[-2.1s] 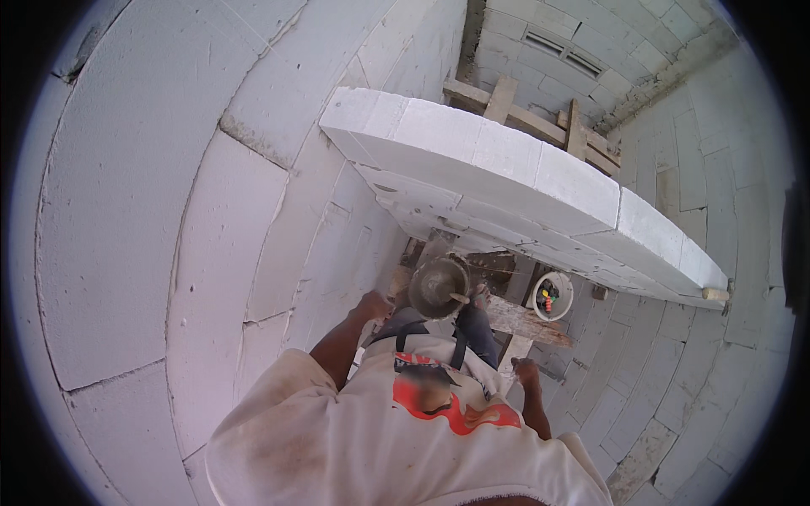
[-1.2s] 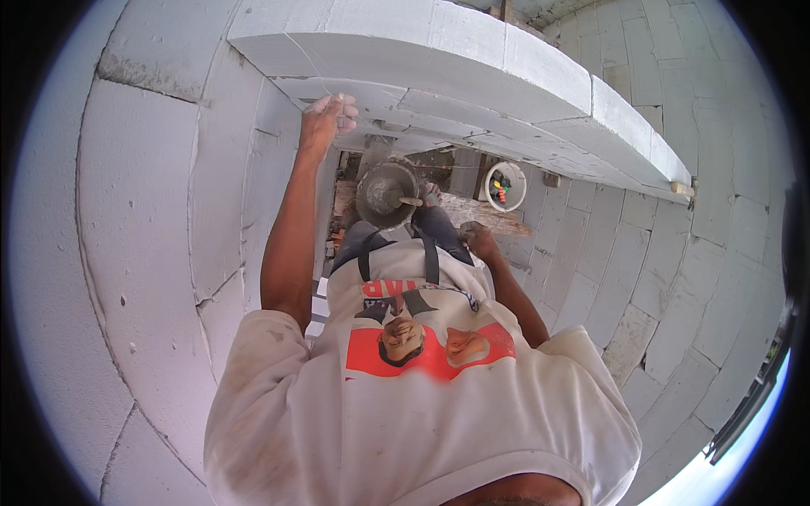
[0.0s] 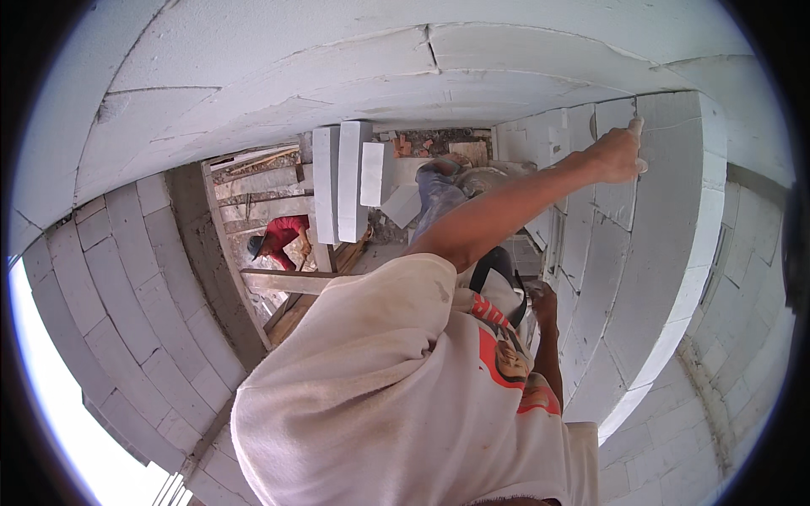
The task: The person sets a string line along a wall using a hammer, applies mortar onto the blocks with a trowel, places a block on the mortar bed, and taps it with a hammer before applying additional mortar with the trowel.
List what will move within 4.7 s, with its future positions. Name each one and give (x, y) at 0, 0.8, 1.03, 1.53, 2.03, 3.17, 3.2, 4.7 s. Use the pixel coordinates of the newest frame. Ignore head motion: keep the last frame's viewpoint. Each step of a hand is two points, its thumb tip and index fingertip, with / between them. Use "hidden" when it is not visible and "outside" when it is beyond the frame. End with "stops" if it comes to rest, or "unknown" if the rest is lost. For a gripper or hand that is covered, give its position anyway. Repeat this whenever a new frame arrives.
mortar bucket: (487, 181) (487, 181) (487, 181) (487, 181) (487, 181) (540, 210) (543, 208) (520, 184)
trowel with wooden handle: (484, 213) (484, 213) (484, 213) (484, 213) (481, 204) (490, 212) (497, 214) (691, 249)
left hand: (640, 165)/(628, 116) (442, 248)/(426, 224) (435, 249)/(428, 228) (449, 220)/(445, 218) (436, 206)/(445, 218) (515, 128)/(523, 164) (520, 125)/(530, 161) (518, 94)/(524, 133)
right hand: (530, 289)/(534, 281) (512, 287)/(514, 283) (514, 292)/(517, 288) (498, 247)/(501, 246) (477, 222)/(484, 220) (481, 240)/(485, 239) (483, 240)/(487, 241) (639, 270)/(654, 271)

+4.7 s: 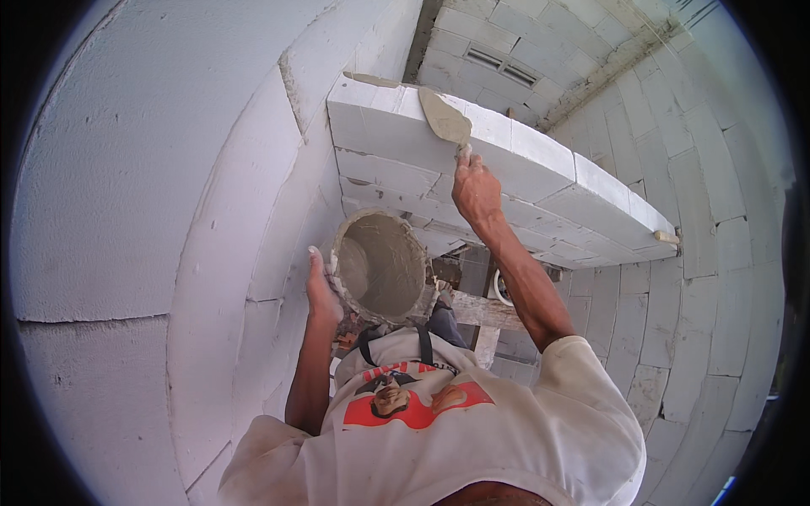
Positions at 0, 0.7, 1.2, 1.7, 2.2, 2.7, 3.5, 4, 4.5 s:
mortar bucket: (380, 267) (400, 246) (418, 246) (395, 258) (381, 274) (388, 267) (431, 241) (432, 238) (412, 252)
trowel with wooden handle: (449, 124) (410, 236) (401, 269) (469, 151) (384, 132) (380, 160) (415, 255) (424, 259) (481, 116)
left hand: (311, 249)/(343, 252) (333, 206)/(361, 227) (344, 209)/(371, 237) (313, 245)/(355, 251) (310, 265)/(339, 261) (322, 252)/(349, 249) (363, 205)/(383, 233) (358, 207)/(391, 225) (341, 226)/(375, 234)
right hand: (465, 175)/(469, 159) (423, 273)/(427, 269) (419, 291)/(420, 299) (465, 205)/(455, 201) (395, 181)/(404, 165) (396, 208)/(405, 196) (423, 287)/(425, 285) (442, 295)/(443, 300) (494, 171)/(492, 169)

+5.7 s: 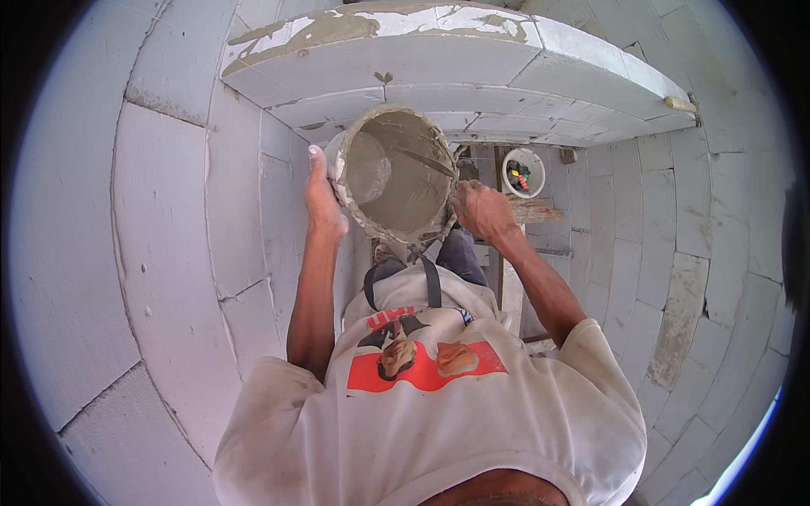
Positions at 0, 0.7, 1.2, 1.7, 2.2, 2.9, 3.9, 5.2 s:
mortar bucket: (395, 173) (413, 174) (394, 185) (399, 195) (412, 187) (421, 169) (411, 187) (411, 200)
trowel with wooden handle: (433, 166) (405, 205) (549, 68) (491, 70) (617, 47) (431, 167) (548, 86) (565, 112)
left hand: (308, 153)/(337, 174) (322, 153)/(359, 173) (305, 175)/(346, 175) (314, 180)/(354, 180) (331, 162)/(368, 170) (348, 134)/(372, 165) (325, 167)/(361, 177) (349, 181)/(372, 186)
right hand: (458, 200)/(462, 189) (437, 233)/(440, 237) (544, 125)/(530, 117) (513, 118)/(520, 104) (627, 92)/(630, 93) (437, 204)/(439, 197) (569, 146)/(554, 145) (558, 158)/(569, 147)

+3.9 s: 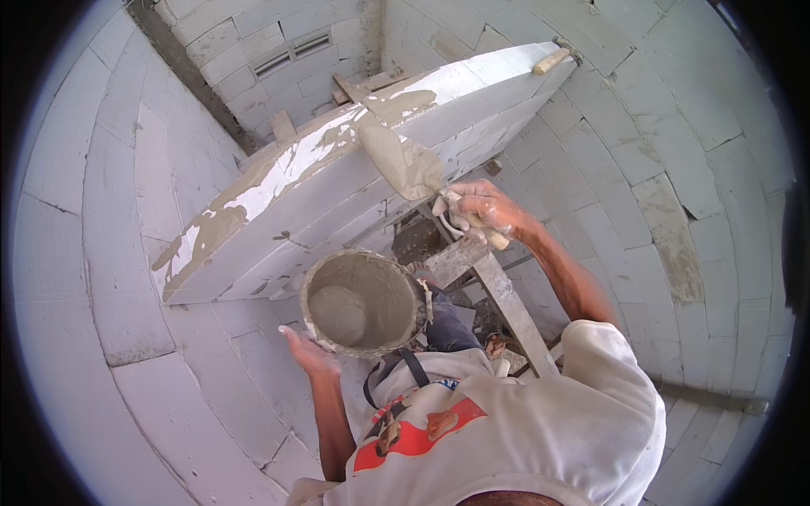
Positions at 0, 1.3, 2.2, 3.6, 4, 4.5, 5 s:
mortar bucket: (361, 302) (367, 309) (381, 299) (373, 303) (365, 303) (373, 305) (364, 320)
trowel with wooden handle: (408, 164) (450, 156) (401, 251) (395, 297) (400, 296) (393, 313) (387, 305)
left hand: (281, 330)/(314, 320) (308, 328)/(329, 319) (374, 341)/(381, 337) (370, 323)/(370, 326) (366, 311)/(375, 312) (360, 346)/(366, 329) (374, 361)/(383, 353)
right hand: (456, 209)/(444, 214) (467, 203)/(471, 186) (424, 259)/(424, 259) (403, 291)/(393, 293) (414, 293)/(407, 292) (408, 303)/(408, 299) (402, 295)/(400, 293)

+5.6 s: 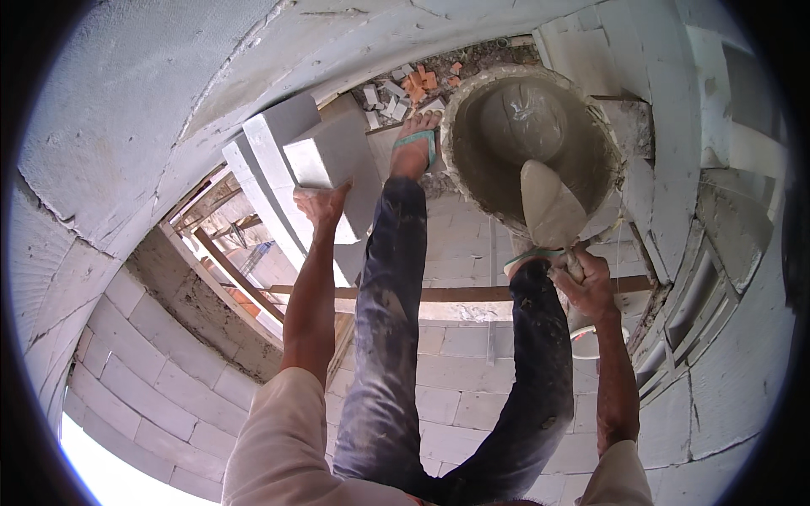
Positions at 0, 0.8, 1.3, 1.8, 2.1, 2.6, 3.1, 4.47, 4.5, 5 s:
trowel with wooden handle: (553, 211) (566, 225) (507, 372) (402, 501) (410, 452) (567, 126) (523, 168) (529, 201) (525, 194) (525, 173)
short white concrete block: (334, 171) (320, 235) (321, 406) (324, 440) (320, 359) (336, 290) (326, 293) (320, 298) (318, 300) (339, 358)
left hand: (350, 184)/(299, 191) (331, 296)/(267, 262) (325, 441)/(217, 400) (339, 470)/(220, 430) (337, 423)/(232, 368) (344, 387)/(254, 324) (337, 390)/(245, 328) (340, 393)/(245, 328) (342, 393)/(246, 329) (353, 453)/(253, 362)
right hand: (552, 272)/(560, 267) (562, 302)/(568, 293) (555, 444)/(570, 424) outside (493, 484)/(512, 478) (557, 183)/(559, 172) (529, 212)/(527, 209) (534, 268)/(542, 248) (529, 253)/(537, 235) (521, 214)/(524, 218)

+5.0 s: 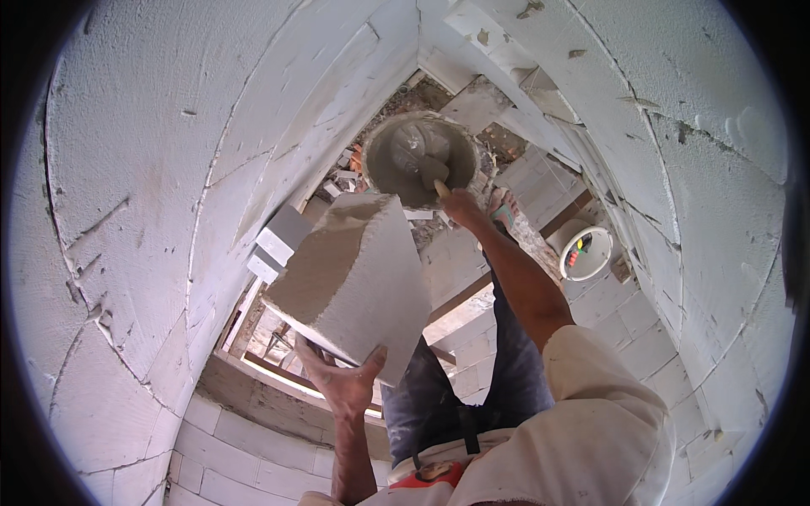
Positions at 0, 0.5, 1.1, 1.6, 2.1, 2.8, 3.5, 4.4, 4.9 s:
trowel with wooden handle: (434, 175) (460, 151) (496, 177) hidden hidden hidden hidden hidden hidden
short white concrete block: (352, 285) (372, 292) (393, 343) outside hidden hidden hidden hidden hidden
left hand: (385, 350)/(315, 317) (388, 355)/(322, 321) (402, 440)/(321, 365) unknown
right hand: (447, 200)/(454, 202) (472, 162)/(492, 148) (502, 321)/(475, 262) unknown

